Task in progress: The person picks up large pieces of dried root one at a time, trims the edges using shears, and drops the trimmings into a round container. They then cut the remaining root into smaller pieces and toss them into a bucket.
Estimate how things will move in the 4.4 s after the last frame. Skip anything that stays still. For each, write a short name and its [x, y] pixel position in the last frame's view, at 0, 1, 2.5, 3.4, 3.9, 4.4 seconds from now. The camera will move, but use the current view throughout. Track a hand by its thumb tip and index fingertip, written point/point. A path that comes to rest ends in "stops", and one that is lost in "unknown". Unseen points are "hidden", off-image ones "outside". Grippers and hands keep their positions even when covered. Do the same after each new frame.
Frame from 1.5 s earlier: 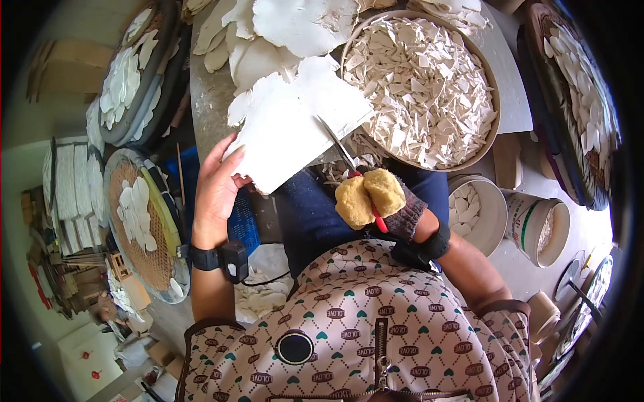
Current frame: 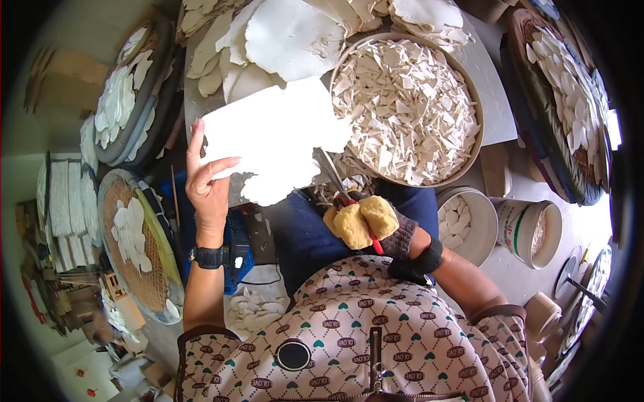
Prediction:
shears with padded red handles: [347, 199] [343, 178] [344, 186] [347, 197] [358, 194] [388, 184]
large white dried root slice: [268, 138] [285, 145] [252, 131] [252, 142] [277, 147] [327, 125]
left hand: [234, 159]/[239, 159] [251, 164]/[256, 163] [236, 164]/[232, 148] [226, 153]/[227, 145] [263, 185]/[251, 168] [311, 167]/[288, 138]
right hand: [365, 206]/[349, 206] [344, 208]/[332, 192] [362, 197]/[344, 194] [364, 211]/[348, 204] [353, 224]/[345, 216] [381, 196]/[373, 192]

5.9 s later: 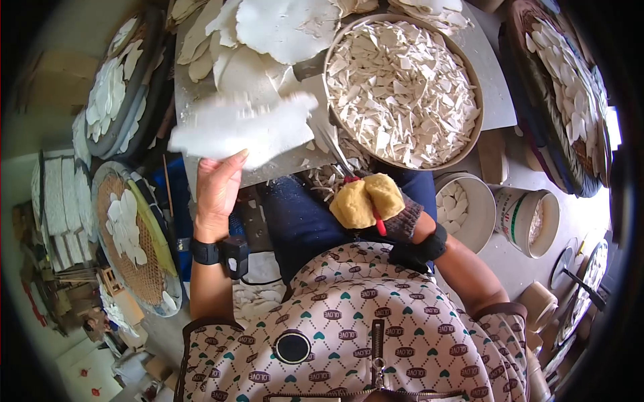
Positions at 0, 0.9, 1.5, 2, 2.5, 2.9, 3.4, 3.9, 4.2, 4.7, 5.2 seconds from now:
shears with padded red handles: [350, 176] [345, 186] [339, 164] [343, 169] [350, 170] [348, 156] [334, 170] [339, 168] [335, 168] [327, 166] [327, 172]
large white dried root slice: [245, 129] [258, 160] [252, 123] [263, 127] [261, 110] [280, 127] [260, 119] [270, 117] [271, 118] [268, 127] [271, 129]
left hand: [242, 154]/[241, 134] [251, 160]/[246, 155] [253, 149]/[250, 134] [262, 148]/[254, 130] [246, 137]/[226, 114] [261, 154]/[247, 133] [264, 140]/[236, 126] [273, 138]/[250, 121] [271, 139]/[247, 118] [265, 144]/[241, 113] [265, 142]/[252, 117]
right hand: [359, 205]/[350, 200] [370, 194]/[346, 191] [341, 192]/[326, 181] [349, 193]/[336, 184] [363, 179]/[350, 176] [364, 163]/[344, 156] [332, 211]/[320, 191] [337, 200]/[325, 188] [342, 188]/[328, 184] [335, 190]/[319, 189] [335, 195]/[317, 191]

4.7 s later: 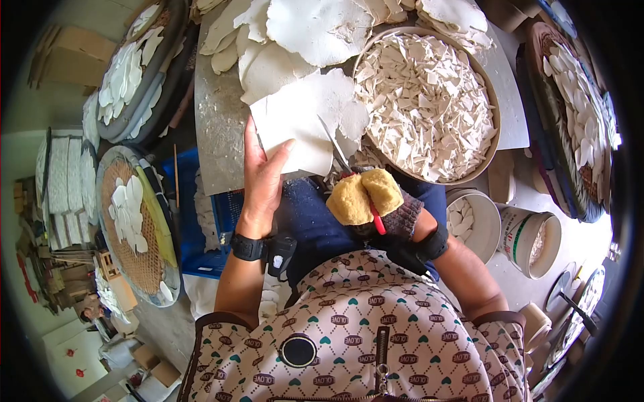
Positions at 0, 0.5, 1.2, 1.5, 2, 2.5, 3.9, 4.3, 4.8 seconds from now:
shears with padded red handles: [350, 172] [350, 178] [341, 181] [339, 180] [327, 165] [320, 159] [353, 168] stops
large white dried root slice: [296, 127] [298, 129] [274, 123] [278, 130] [276, 129] [264, 118] [290, 143] [300, 153] [301, 164]
left hand: [292, 143]/[268, 109] [291, 142]/[279, 115] [267, 126]/[273, 125] [273, 136]/[280, 134] [274, 135]/[278, 132] [252, 125]/[245, 107] [283, 153]/[266, 130] [291, 163]/[275, 136] [290, 173]/[274, 133]
right hand: [357, 196]/[340, 194] [356, 201]/[338, 196] [366, 191]/[342, 189] [362, 195]/[337, 190] [335, 216]/[321, 185] [325, 194]/[314, 178] [352, 197]/[343, 191] [356, 193]/[343, 191] [354, 205]/[341, 191]

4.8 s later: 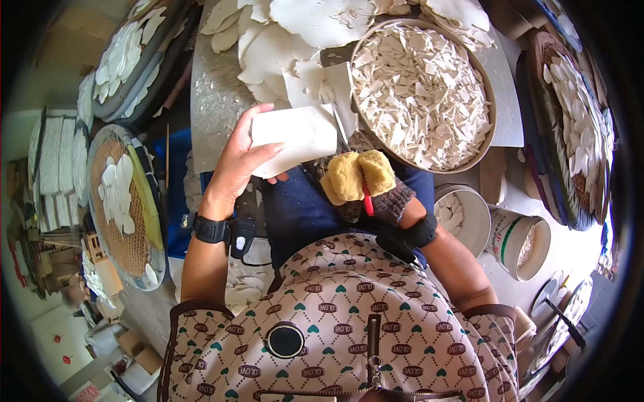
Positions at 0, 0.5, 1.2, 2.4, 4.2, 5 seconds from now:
shears with padded red handles: [348, 152] [350, 156] [358, 156] [375, 173] [337, 180] [353, 200]
large white dried root slice: [294, 139] [277, 125] [291, 124] hidden hidden hidden
narrow strip of dried root: [340, 95] [340, 95] [340, 95] [340, 95] [340, 95] [314, 84]
left hand: [283, 146]/[270, 107] [248, 130]/[254, 116] [267, 134]/[256, 101] outside [183, 266]/[184, 258] [310, 121]/[306, 112]
right hand: [345, 185]/[333, 170] [347, 197]/[341, 179] [351, 199]/[345, 175] [371, 208]/[370, 191] [346, 196]/[334, 195] [354, 227]/[344, 210]

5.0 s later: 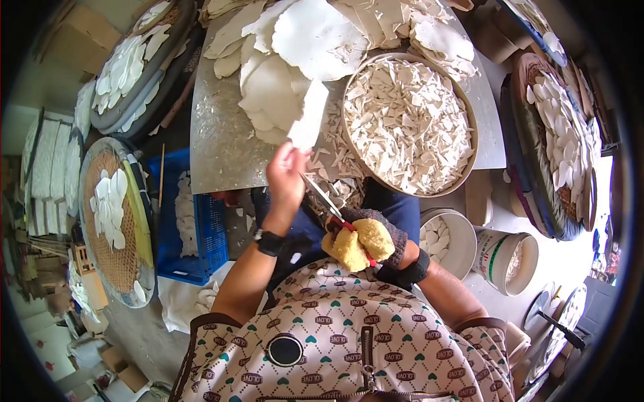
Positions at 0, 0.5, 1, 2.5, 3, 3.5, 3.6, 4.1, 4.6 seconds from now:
shears with padded red handles: [344, 223] [340, 215] [331, 215] [350, 203] [361, 180] [369, 174] [368, 174] [347, 179] [340, 179]
narrow strip of dried root: [310, 115] [274, 142] [192, 239] hidden hidden hidden hidden hidden hidden
heart-shaped dried root slice: [265, 125] [265, 125] [265, 125] [264, 95] [264, 139] [323, 171] [324, 170] [291, 155] [281, 145]
left hand: [305, 149]/[302, 141] [245, 148]/[249, 139] [191, 255]/[191, 251] [236, 106]/[242, 94] [252, 172]/[227, 149] [302, 200]/[273, 166] [301, 199]/[271, 165] [272, 176]/[242, 150] [257, 162]/[231, 139]
right hand: [345, 247]/[335, 232] [345, 241]/[336, 228] [339, 240]/[326, 228] [349, 218]/[343, 207] [362, 200]/[352, 195] [356, 208]/[352, 187] [355, 206]/[351, 187] [339, 207]/[331, 195] [332, 207]/[323, 197]

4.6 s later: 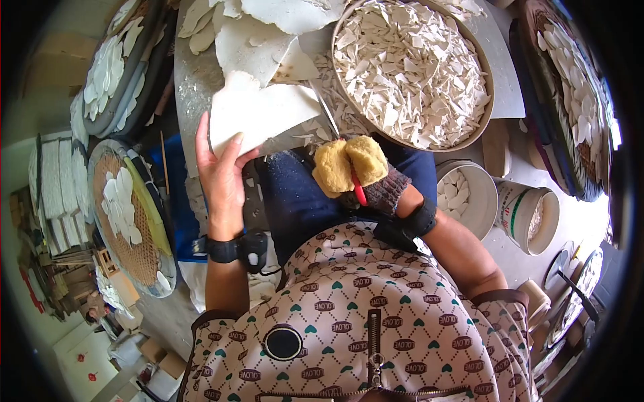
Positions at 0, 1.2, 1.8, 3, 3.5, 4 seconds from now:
shears with padded red handles: [339, 139] [335, 144] [336, 145] [336, 165] [345, 139] [339, 142]
heart-shaped dried root slice: [256, 114] [260, 98] [267, 98] [249, 133] [245, 99] [265, 116]
left hand: [238, 136]/[209, 116] [271, 104]/[274, 95] [273, 109]/[278, 98] [248, 125]/[252, 122] [251, 115]/[253, 104] [272, 134]/[272, 124]
right hand: [333, 172]/[322, 161] [329, 186]/[321, 167] [335, 178]/[324, 172] [368, 163]/[340, 165] [349, 166]/[333, 161] [333, 178]/[325, 165]

